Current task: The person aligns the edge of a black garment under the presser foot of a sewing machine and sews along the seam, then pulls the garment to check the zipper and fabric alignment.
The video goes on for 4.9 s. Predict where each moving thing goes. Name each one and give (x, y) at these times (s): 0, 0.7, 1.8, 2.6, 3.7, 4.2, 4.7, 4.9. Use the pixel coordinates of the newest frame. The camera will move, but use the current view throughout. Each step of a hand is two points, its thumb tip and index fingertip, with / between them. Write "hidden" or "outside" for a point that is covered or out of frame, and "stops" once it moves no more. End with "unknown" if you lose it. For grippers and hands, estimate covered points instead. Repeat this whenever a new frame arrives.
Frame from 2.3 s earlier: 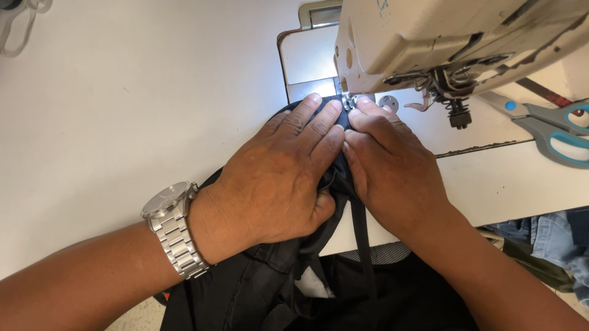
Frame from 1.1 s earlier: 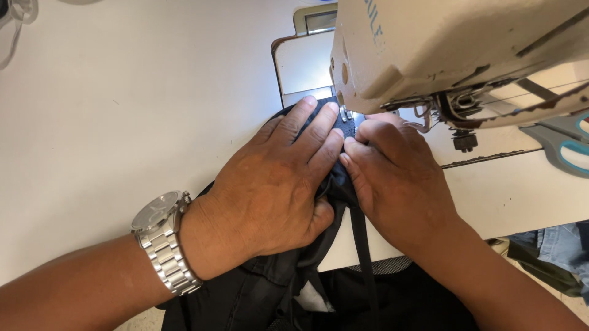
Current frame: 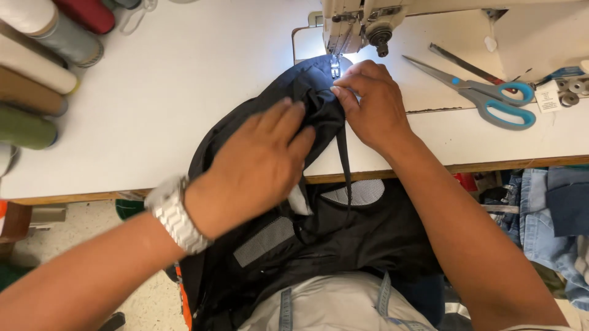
black jacket: (294, 207) (293, 227) (286, 213) (293, 218) (270, 202) (246, 183) (231, 167) (243, 182)
left hand: (299, 159)/(312, 128) (253, 119)/(248, 124) (287, 101)/(293, 86) (301, 170)/(291, 156) (226, 217)/(219, 178) (190, 117)/(183, 120) (312, 202)/(319, 184) (317, 194)/(297, 174)
right hand: (337, 90)/(335, 86) (345, 152)/(343, 142) (333, 133)/(329, 143) (340, 148)/(321, 136) unknown

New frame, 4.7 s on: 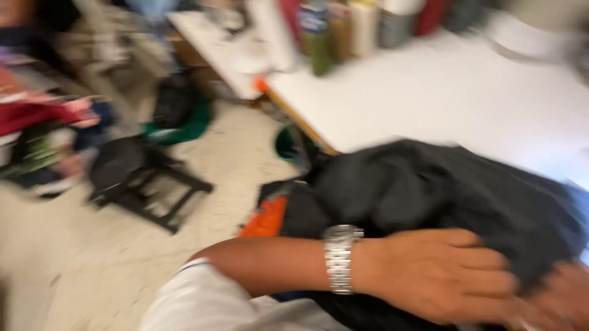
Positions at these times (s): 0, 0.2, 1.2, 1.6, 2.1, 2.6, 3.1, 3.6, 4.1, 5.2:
black jacket: (423, 207) (429, 228) (430, 224) (420, 233) (417, 235) (421, 236) (443, 245) (452, 257) (451, 259) (478, 227)
left hand: (497, 313)/(515, 309) (494, 309)/(489, 274) (486, 293)/(491, 275) (482, 320)/(500, 308) (483, 300)/(484, 293) (496, 300)/(512, 297) (505, 267)/(525, 272) (489, 240)/(520, 249) (522, 242)/(523, 245) (523, 298)/(521, 301)
right hand: (544, 281)/(538, 287) (516, 318)/outside (585, 307)/(582, 288) (560, 296)/(547, 279) (542, 288)/(535, 273) (546, 287)/(525, 275) (566, 262)/(563, 255) (561, 256)/(563, 249) (560, 254)/(569, 246) (536, 292)/(528, 286)

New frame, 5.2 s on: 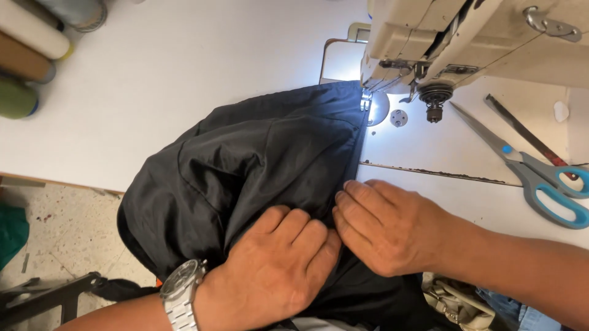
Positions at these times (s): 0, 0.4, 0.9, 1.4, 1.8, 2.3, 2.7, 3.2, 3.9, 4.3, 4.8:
black jacket: (267, 193) (272, 182) (275, 189) (286, 175) (291, 164) (302, 153) (298, 158) (293, 162) (302, 172) (301, 188) (297, 187)
left hand: (327, 241)/(333, 236) (322, 214)/(301, 208) (292, 184)/(289, 205) (346, 196)/(346, 189) (350, 186)/(348, 184) (362, 175)/(344, 183) (355, 185)/(345, 185) (341, 193)/(345, 191) (356, 155)/(356, 141) (341, 128)/(345, 133) (346, 139)/(360, 124)
right hand: (339, 219)/(336, 210) (332, 220)/(334, 209) (333, 218)/(330, 208) (339, 226)/(334, 213) (341, 220)/(338, 208) (348, 217)/(342, 203) (343, 213)/(342, 204) (348, 215)/(345, 204) (358, 204)/(349, 209) (362, 208)/(349, 210) (356, 210)/(345, 207)

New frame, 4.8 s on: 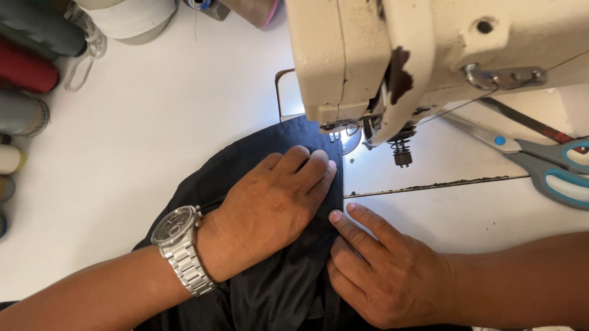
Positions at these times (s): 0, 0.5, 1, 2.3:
black jacket: (276, 257) (271, 262) (270, 261) (281, 237)
left hand: (316, 186)/(327, 163) (325, 203)/(330, 165) (324, 198)/(326, 161) (332, 173)/(328, 135)
right hand: (344, 273)/(334, 262) (337, 267)/(334, 263) (335, 254)/(337, 255) (341, 210)/(345, 221)

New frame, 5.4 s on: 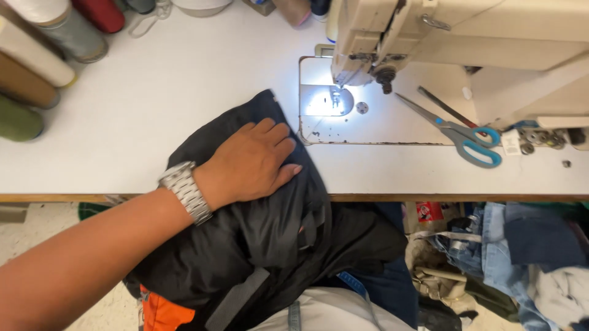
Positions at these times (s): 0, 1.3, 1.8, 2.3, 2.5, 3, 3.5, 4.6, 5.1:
black jacket: (262, 221) (253, 217) (249, 226) (177, 298) outside (191, 305) (183, 305) outside outside
blue and gray scissors: (453, 131) (387, 137) (379, 155) stops
left hand: (298, 168)/(284, 152) (291, 141)/(280, 124) (287, 129)/(269, 131) outside outside outside/(128, 307) outside/(170, 305) outside outside
right hand: (556, 119)/(545, 109) (331, 136)/(341, 136) (325, 136)/(336, 139) (259, 282)/(253, 257) (242, 301)/(236, 303) (222, 330)/(218, 315) outside outside outside

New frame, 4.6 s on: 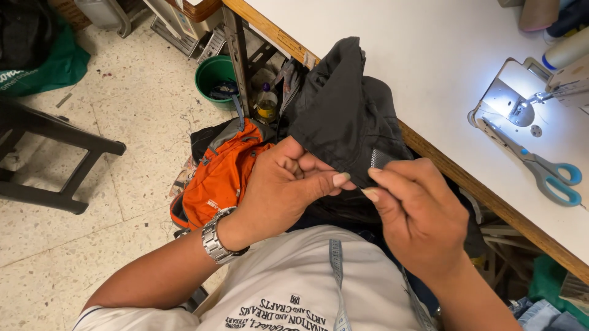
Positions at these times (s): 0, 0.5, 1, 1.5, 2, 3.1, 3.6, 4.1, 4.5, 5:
black jacket: (354, 138) (353, 136) (346, 137) (341, 131) (338, 141) (324, 154) (342, 150) (358, 142) (340, 148) (327, 138)
left hand: (344, 180)/(335, 162) (341, 174)/(337, 142) (327, 162)/(330, 171) (322, 165)/(333, 153) (272, 111)/(278, 135) (284, 90)/(273, 69) (199, 40)/(186, 34) (232, 59)/(219, 55) (234, 92)/(231, 90) (250, 131)/(248, 127)
right hand: (374, 187)/(375, 173) (370, 197)/(373, 189) (358, 163)/(355, 160) (350, 157)/(343, 148) (351, 152)/(341, 147) (363, 165)/(355, 151) (389, 166)/(388, 156) (466, 149)/(476, 136) (414, 157)/(418, 143) (308, 176)/(317, 160)

